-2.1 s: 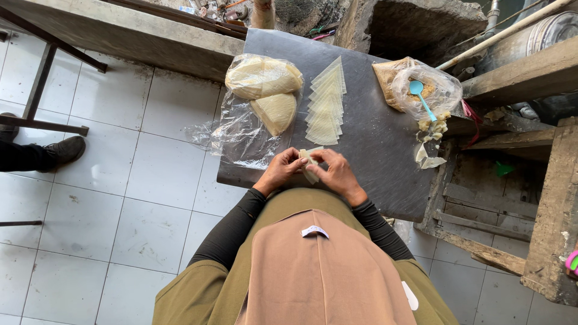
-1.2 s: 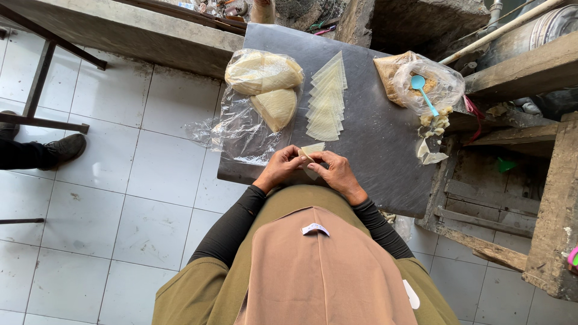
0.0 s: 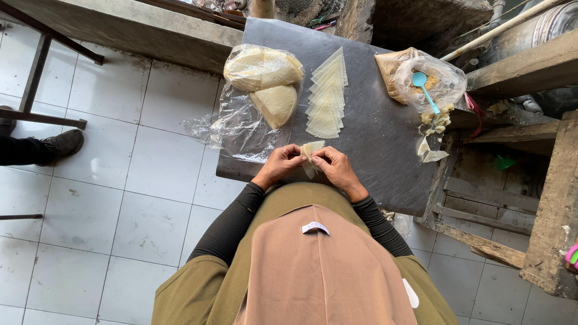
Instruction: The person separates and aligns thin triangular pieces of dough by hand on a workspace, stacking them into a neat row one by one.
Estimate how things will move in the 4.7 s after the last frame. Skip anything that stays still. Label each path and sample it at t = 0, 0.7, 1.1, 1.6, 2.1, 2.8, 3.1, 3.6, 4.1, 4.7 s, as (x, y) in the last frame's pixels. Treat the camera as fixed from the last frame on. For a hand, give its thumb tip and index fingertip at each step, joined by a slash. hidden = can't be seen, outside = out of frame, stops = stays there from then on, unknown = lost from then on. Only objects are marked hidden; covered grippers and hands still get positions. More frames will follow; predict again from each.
thin triangular dough sheet: hidden hidden (342, 102) (322, 123) (321, 124) (322, 129) (322, 129) hidden hidden hidden
thin triangular dough sheet: hidden hidden hidden hidden hidden hidden (322, 150) (319, 131) stops
right hand: (314, 159)/(312, 157) (313, 156)/(313, 152) (339, 116)/(340, 111) (324, 134)/(321, 128) (320, 138)/(317, 132) (307, 162)/(309, 150) (327, 148)/(325, 144) (327, 133)/(324, 126) (323, 140)/(319, 134) (321, 142)/(317, 136)

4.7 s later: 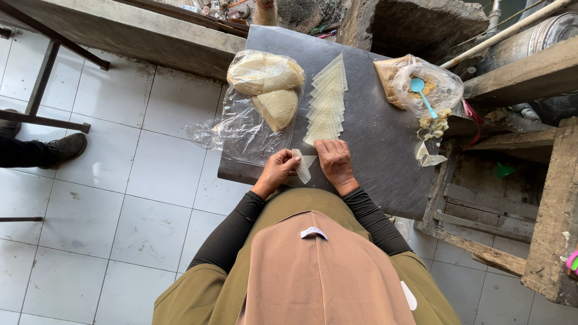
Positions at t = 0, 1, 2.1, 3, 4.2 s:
small stack of triangular dough sheets: (303, 166) (319, 160) (313, 144) (312, 147) (311, 151)
left hand: (298, 157)/(298, 160) (291, 150)/(301, 152) (234, 163)/(224, 161) (249, 149)/(246, 142) (281, 127)/(280, 110)
right hand: (320, 148)/(316, 141) (324, 155)/(319, 155) (318, 148)/(316, 142) (307, 157)/(314, 145) (313, 152)/(315, 145)

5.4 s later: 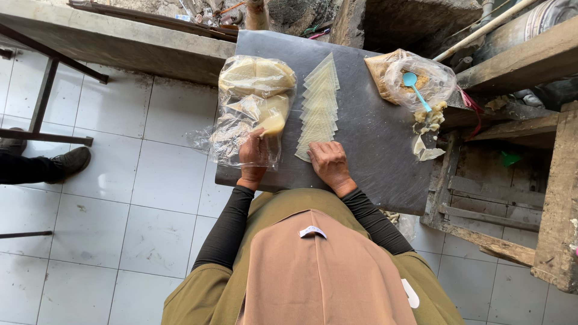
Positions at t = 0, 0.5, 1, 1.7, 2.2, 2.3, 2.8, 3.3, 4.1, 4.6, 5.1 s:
thick stack of triangular dough sheets: (270, 125) (260, 157) (243, 191) (263, 148) (293, 165) (295, 167) (302, 142) (302, 149) (286, 146) (277, 145) (276, 146)
thin triangular dough sheet: hidden hidden hidden hidden hidden hidden hidden hidden (334, 130) (308, 147) (308, 145)
left hand: (264, 136)/(262, 130) (250, 156)/(250, 152) (224, 181)/(231, 181) (249, 140)/(258, 139) (277, 149)/(286, 151) (285, 149)/(292, 151) (281, 146)/(299, 147) (283, 146)/(301, 147) (279, 148)/(284, 142) (269, 147)/(272, 142) (269, 148)/(271, 142)
right hand: (309, 152)/(310, 145) (311, 152)/(312, 145) (313, 155)/(313, 148) (316, 156)/(316, 150) (314, 158)/(306, 144) (319, 156)/(304, 144) (306, 155)/(307, 148) (307, 161)/(307, 156) (342, 135)/(341, 131) (314, 155)/(309, 147) (311, 156)/(306, 149)

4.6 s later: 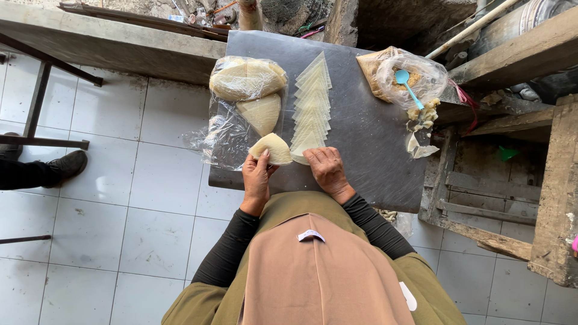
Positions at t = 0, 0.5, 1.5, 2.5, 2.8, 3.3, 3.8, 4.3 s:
thick stack of triangular dough sheets: (273, 149) (272, 149) (277, 150) (292, 150) (293, 151) (293, 155) stops
left hand: (265, 152)/(268, 145) (265, 152)/(267, 146) (270, 152)/(273, 146) (291, 159)/(293, 157) stops
right hand: (311, 159)/(305, 151) (307, 159)/(302, 153) (305, 161)/(304, 154) (300, 167)/(300, 157) (298, 168)/(300, 154) (300, 165)/(300, 159) (307, 160)/(305, 158) (307, 163)/(303, 159)

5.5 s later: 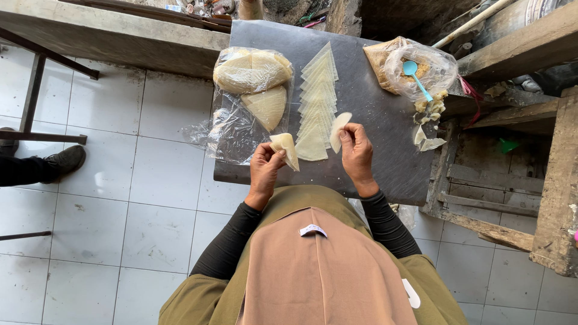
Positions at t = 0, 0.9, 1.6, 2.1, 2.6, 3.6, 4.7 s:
thin triangular dough sheet: (339, 130) (307, 147) (306, 152) hidden hidden hidden hidden
thin triangular dough sheet: hidden hidden hidden (304, 153) (312, 148) (308, 150) (314, 144)
left hand: (281, 151)/(280, 145) (276, 151)/(273, 146) (280, 152)/(277, 146) (294, 157)/(291, 152) (278, 150)/(275, 146) (280, 152)/(277, 148) (294, 159)/(294, 155)
right hand: (342, 132)/(341, 130) (310, 162)/(305, 156) (309, 155)/(309, 149) (304, 158)/(302, 151) (324, 144)/(325, 139) (312, 162)/(310, 160) (300, 166)/(301, 155)

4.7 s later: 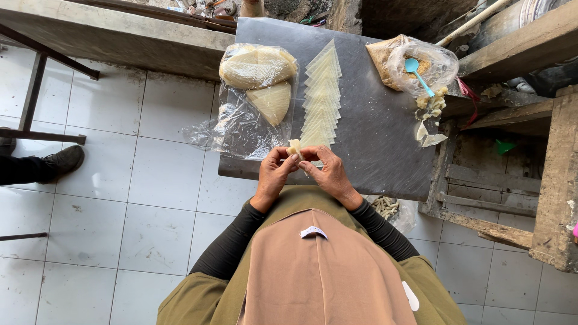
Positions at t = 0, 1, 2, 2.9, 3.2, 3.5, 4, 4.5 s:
left hand: (294, 156)/(294, 152) (296, 159)/(292, 155) (282, 154)/(279, 151) (291, 158)/(289, 154) (295, 161)/(295, 157) (296, 161)/(296, 159) (296, 160)/(297, 158) (290, 158)/(289, 156)
right hand: (300, 163)/(302, 152) (323, 147)/(325, 144) (310, 166)/(305, 160) (307, 164)/(308, 153) (301, 169)/(304, 157) (301, 170)/(303, 158) (300, 170)/(303, 159) (323, 149)/(322, 147)

